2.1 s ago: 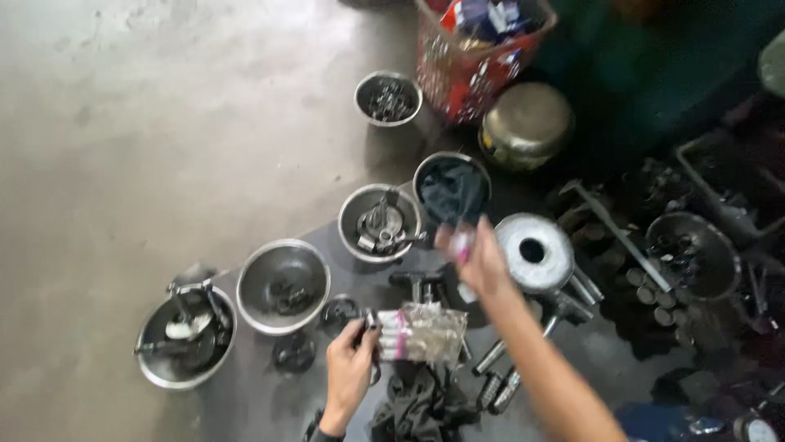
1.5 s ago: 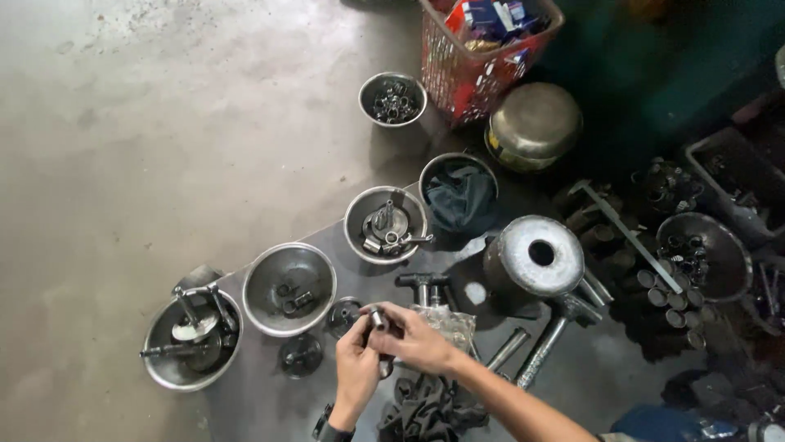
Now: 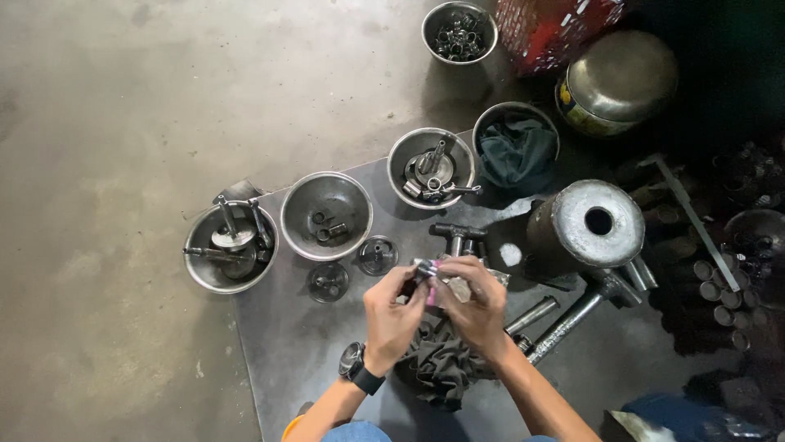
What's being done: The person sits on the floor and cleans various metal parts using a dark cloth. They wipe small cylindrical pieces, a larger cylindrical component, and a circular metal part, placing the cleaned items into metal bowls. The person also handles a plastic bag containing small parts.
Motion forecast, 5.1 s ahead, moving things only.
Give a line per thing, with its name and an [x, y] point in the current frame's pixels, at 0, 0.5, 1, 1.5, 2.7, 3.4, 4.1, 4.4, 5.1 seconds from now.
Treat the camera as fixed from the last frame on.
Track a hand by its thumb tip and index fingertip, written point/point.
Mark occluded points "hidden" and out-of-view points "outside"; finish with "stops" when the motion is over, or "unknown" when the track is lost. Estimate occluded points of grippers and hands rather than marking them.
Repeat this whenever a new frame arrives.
steel connecting rod: [420, 277] [422, 275] [425, 274] [428, 302] [431, 273] [423, 286] [427, 301] [428, 300] [405, 284]
thin steel pin: [427, 268] [440, 268] [442, 265] [441, 273] [441, 263] [437, 266] [443, 275] [445, 275] [476, 260]
left hand: [425, 283]/[420, 270] [435, 281]/[428, 275] [436, 280]/[430, 272] [411, 269]/[434, 290] [432, 277]/[435, 271] [423, 278]/[433, 274] [414, 273]/[436, 300] [415, 270]/[436, 301] [394, 259]/[411, 245]
right hand: [433, 284]/[439, 267] [443, 280]/[449, 260] [450, 276]/[450, 261] [448, 282]/[443, 268] [450, 274]/[453, 262] [451, 272]/[448, 262] [444, 286]/[439, 271] [448, 285]/[447, 270] [472, 267]/[473, 251]

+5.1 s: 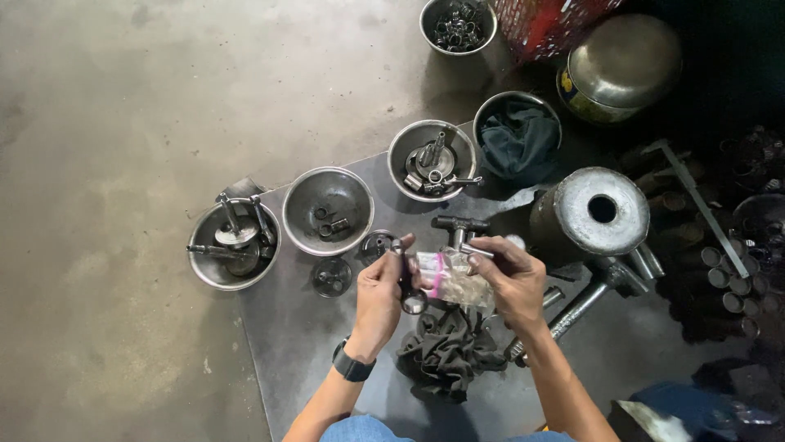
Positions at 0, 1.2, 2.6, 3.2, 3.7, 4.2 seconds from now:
steel connecting rod: [406, 277] [423, 274] [433, 269] [429, 301] [428, 297] [328, 264]
thin steel pin: [477, 252] [437, 270] [451, 265] [453, 276] [455, 270] [427, 207]
left hand: [395, 253]/[411, 239] [427, 272]/[434, 264] [438, 275]/[440, 260] [421, 273]/[439, 304] [421, 266]/[438, 295] [308, 244]/[338, 243]
right hand: [474, 260]/[474, 244] [450, 283]/[451, 265] [444, 275]/[450, 255] [450, 284]/[445, 271] [448, 277]/[443, 265] [418, 214]/[416, 203]

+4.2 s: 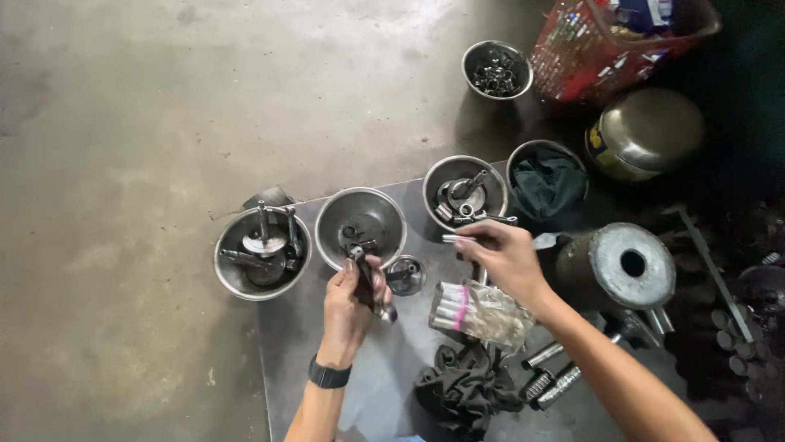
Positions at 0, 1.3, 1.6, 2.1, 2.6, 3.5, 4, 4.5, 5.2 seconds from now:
steel connecting rod: [370, 284] [494, 278] [610, 262] stops
thin steel pin: [457, 238] [352, 246] stops
clear plastic bag of pins with pink strip: [481, 313] [493, 318] [500, 321] [472, 306] [557, 319] hidden hidden hidden hidden
dark grey cloth: [469, 388] [469, 388] [469, 388] [469, 388] [469, 388] [469, 388] [469, 388] [439, 372] [485, 331]
left hand: [348, 261]/[377, 263] [507, 336]/[535, 324] [495, 319]/[526, 300] [479, 321]/[477, 310] [585, 229]/[597, 215] [464, 325]/[474, 321] [565, 303]/[581, 284] [429, 351]/[417, 333] [397, 339]/[400, 339]
right hand: [460, 245]/[457, 234] [502, 293]/[484, 302] [598, 269]/[610, 264] [500, 317]/[518, 322] [625, 323]/[604, 312] outside [764, 202]/[770, 199] [480, 387]/[479, 363] [578, 321]/[575, 314]

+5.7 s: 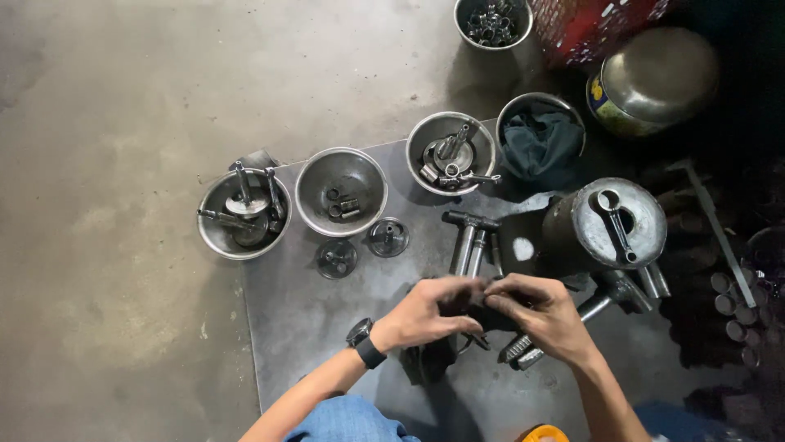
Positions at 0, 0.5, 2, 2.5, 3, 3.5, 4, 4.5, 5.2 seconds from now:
dark grey cloth: [451, 329] [452, 325] [432, 329] [431, 333] [430, 331] [431, 326] stops
thick steel cylindrical pin: [348, 205] [348, 205] [442, 301] [435, 305] [436, 303] [441, 303] [441, 302] [432, 286] [444, 295]
left hand: [472, 323]/[474, 283] [415, 303]/[424, 307] [430, 304]/[436, 293] [425, 306]/[434, 300] [425, 302]/[434, 294] [427, 301]/[431, 291] [429, 305]/[429, 304] [421, 300]/[428, 285] [425, 313]/[429, 290]
right hand: [494, 301]/[490, 294] [419, 240]/[423, 232] [441, 313]/[444, 272] [435, 326]/[450, 282] [441, 321]/[452, 272] [443, 326]/[440, 286] [447, 322]/[448, 273] [449, 323]/[444, 295] [457, 280]/[452, 307]

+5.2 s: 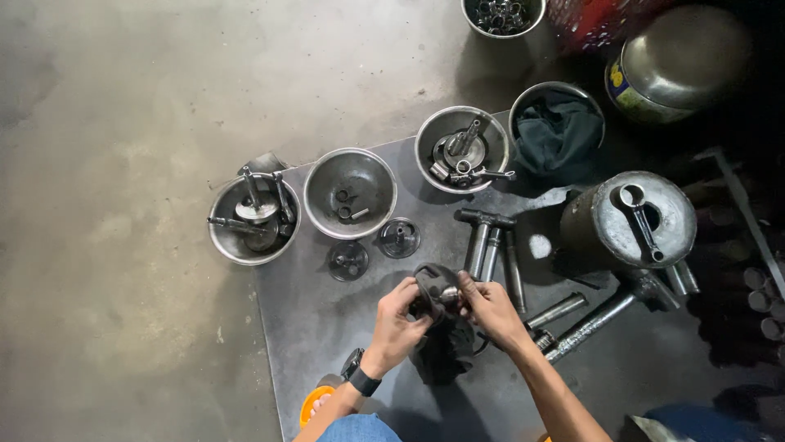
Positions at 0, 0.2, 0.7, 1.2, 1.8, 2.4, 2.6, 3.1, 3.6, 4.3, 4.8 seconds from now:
dark grey cloth: [442, 322] [441, 322] [439, 326] [439, 325] [438, 330] [443, 337] [442, 324] [449, 331] [465, 321] [445, 330] [468, 320]
thick steel cylindrical pin: [449, 293] [446, 293] [445, 293] [446, 294] [445, 295] [443, 269] [417, 272] [429, 293] [429, 298] [426, 318] [433, 327]
left hand: [429, 313]/[433, 290] [433, 314]/[438, 291] [437, 308]/[437, 285] [436, 309]/[437, 288] [433, 300]/[438, 299] [451, 285]/[458, 264] [425, 282]/[422, 279] [432, 306]/[427, 280] [430, 313]/[429, 287] [430, 319]/[435, 310] [423, 336]/[441, 321]
right hand: [462, 278]/[458, 305] [453, 284]/[453, 308] [453, 306]/[451, 290] [454, 299]/[448, 295] [463, 313]/[456, 289] [477, 265]/[458, 289] [479, 285]/[484, 279] [495, 298]/[496, 301] [503, 297]/[487, 284] [454, 322]/[447, 304] [496, 297]/[490, 288]

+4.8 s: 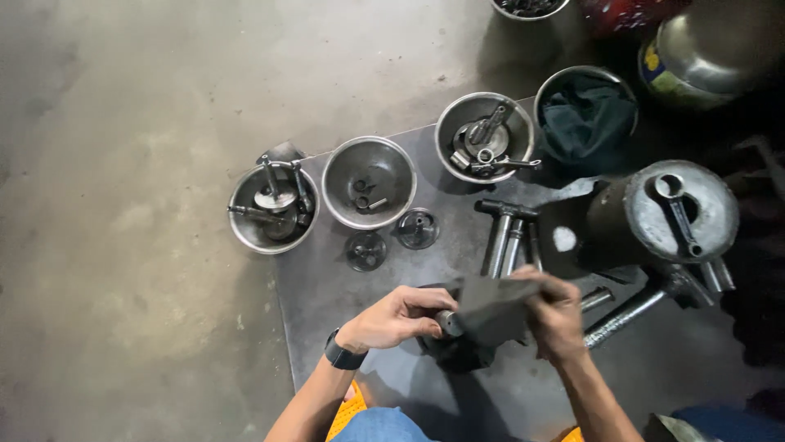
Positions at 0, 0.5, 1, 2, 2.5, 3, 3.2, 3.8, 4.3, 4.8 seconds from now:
dark grey cloth: [485, 317] [481, 300] [478, 323] stops
thick steel cylindrical pin: [448, 323] [444, 326] [444, 322] [708, 326] [644, 303] [563, 274] [523, 260] [521, 258] [520, 268] [527, 273]
micrometer: hidden hidden hidden hidden hidden outside outside [587, 232] [567, 230] [561, 232]
left hand: [438, 331]/[456, 317] [436, 350]/[457, 324] [433, 342]/[456, 319] [698, 327]/[704, 321] unknown
right hand: [514, 293]/[507, 284] [511, 285]/[515, 279] [508, 286]/[509, 269] outside outside outside outside [688, 220]/[566, 196] [620, 214]/[556, 185] [590, 210]/[555, 204]

